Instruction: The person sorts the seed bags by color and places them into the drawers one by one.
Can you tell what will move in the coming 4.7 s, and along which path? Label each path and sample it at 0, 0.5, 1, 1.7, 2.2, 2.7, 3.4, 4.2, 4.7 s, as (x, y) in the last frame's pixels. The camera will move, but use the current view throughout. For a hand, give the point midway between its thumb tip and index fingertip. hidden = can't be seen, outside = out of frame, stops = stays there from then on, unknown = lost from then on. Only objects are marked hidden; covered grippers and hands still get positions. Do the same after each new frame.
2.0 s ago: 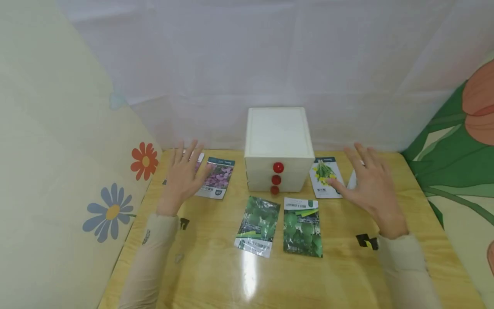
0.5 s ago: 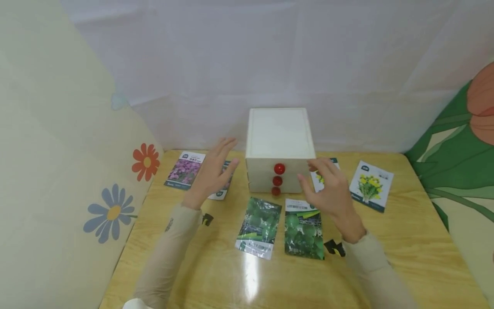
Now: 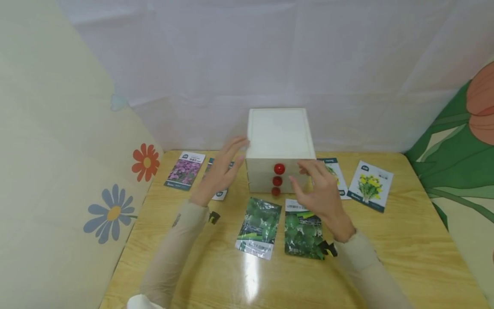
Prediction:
white top drawer with red knob: (280, 166) (280, 166) (278, 166) (278, 165) (277, 165) (278, 167) (278, 170) (277, 173) (278, 176)
right hand: (296, 171) (283, 172) (278, 172) (277, 172) (277, 172) (277, 173) (277, 180) (277, 186) (277, 191)

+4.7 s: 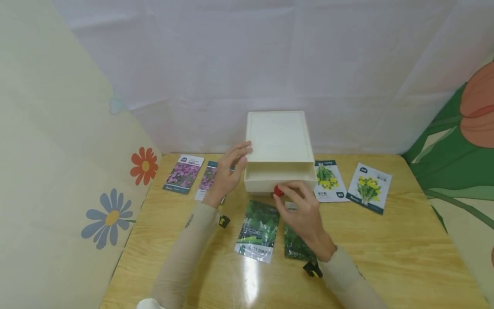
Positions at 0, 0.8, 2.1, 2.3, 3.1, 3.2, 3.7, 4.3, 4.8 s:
white top drawer with red knob: (279, 178) (280, 181) (281, 186) (281, 187) (281, 190) stops
left hand: (250, 155) (251, 154) (250, 155) (250, 154) (250, 154) (250, 154) (250, 154) (247, 155) (239, 175)
right hand: (279, 193) (280, 200) (281, 213) (281, 215) (280, 225) (280, 226) (280, 228) (283, 230) (286, 233)

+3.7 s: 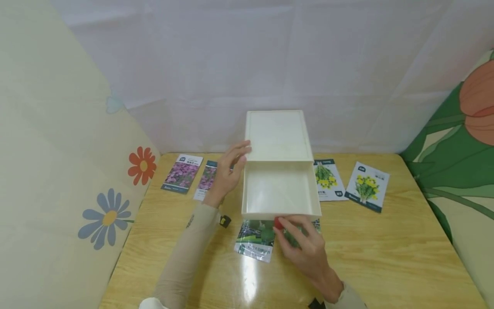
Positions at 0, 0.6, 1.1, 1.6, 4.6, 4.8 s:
green gourd seed bag: (256, 233) (256, 233) (256, 233) (256, 233) (260, 245) (261, 245)
left hand: (249, 153) (247, 155) (239, 174) (247, 210) (241, 244) (241, 244)
right hand: (280, 227) (282, 229) (286, 232) (280, 230) (278, 212) (282, 213)

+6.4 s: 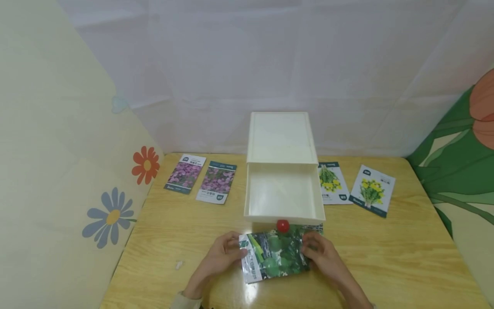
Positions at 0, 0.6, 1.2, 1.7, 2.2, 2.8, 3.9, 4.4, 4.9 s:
green gourd seed bag: (274, 255) (278, 258) (281, 258) (284, 260) (286, 262) (286, 261) (285, 242) (290, 229) (290, 216)
left hand: (249, 250) (250, 251) (250, 251) (251, 255) (251, 256) (249, 256) (247, 237) (252, 225) (251, 220)
right hand: (304, 247) (309, 249) (314, 252) (320, 257) (324, 259) (324, 256) (327, 238) (331, 224) (332, 213)

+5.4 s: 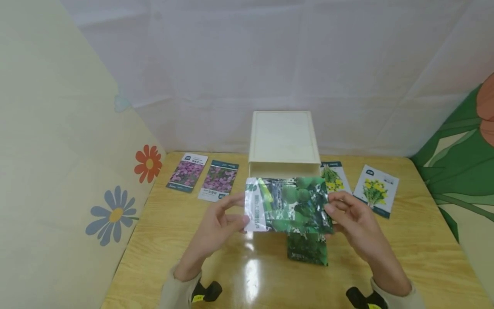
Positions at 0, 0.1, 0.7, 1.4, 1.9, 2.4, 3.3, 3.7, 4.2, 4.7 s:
green gourd seed bag: (288, 204) (287, 203) (286, 199) (286, 188) (285, 184) (284, 182) (284, 178) (284, 175) (285, 172) (284, 170)
left hand: (249, 210) (249, 208) (248, 200) (249, 193) (250, 192) (250, 188) (251, 182) (252, 180) (253, 177) (252, 175)
right hand: (330, 207) (330, 207) (328, 209) (326, 203) (324, 200) (325, 198) (323, 191) (323, 190) (322, 184) (321, 183)

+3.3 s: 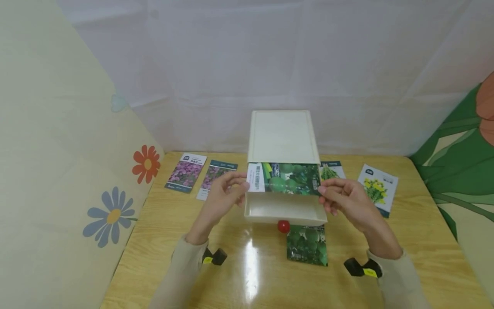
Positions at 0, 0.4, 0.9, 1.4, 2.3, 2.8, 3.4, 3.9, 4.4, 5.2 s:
green gourd seed bag: (283, 178) (284, 175) (284, 172) (283, 170) (283, 167) (282, 179) stops
left hand: (250, 182) (250, 180) (252, 177) (251, 175) (253, 169) (252, 176) (249, 174) (241, 182) (241, 192) (258, 224)
right hand: (322, 191) (323, 190) (322, 184) (320, 183) (320, 177) (321, 180) (325, 179) (329, 183) (327, 192) (320, 211)

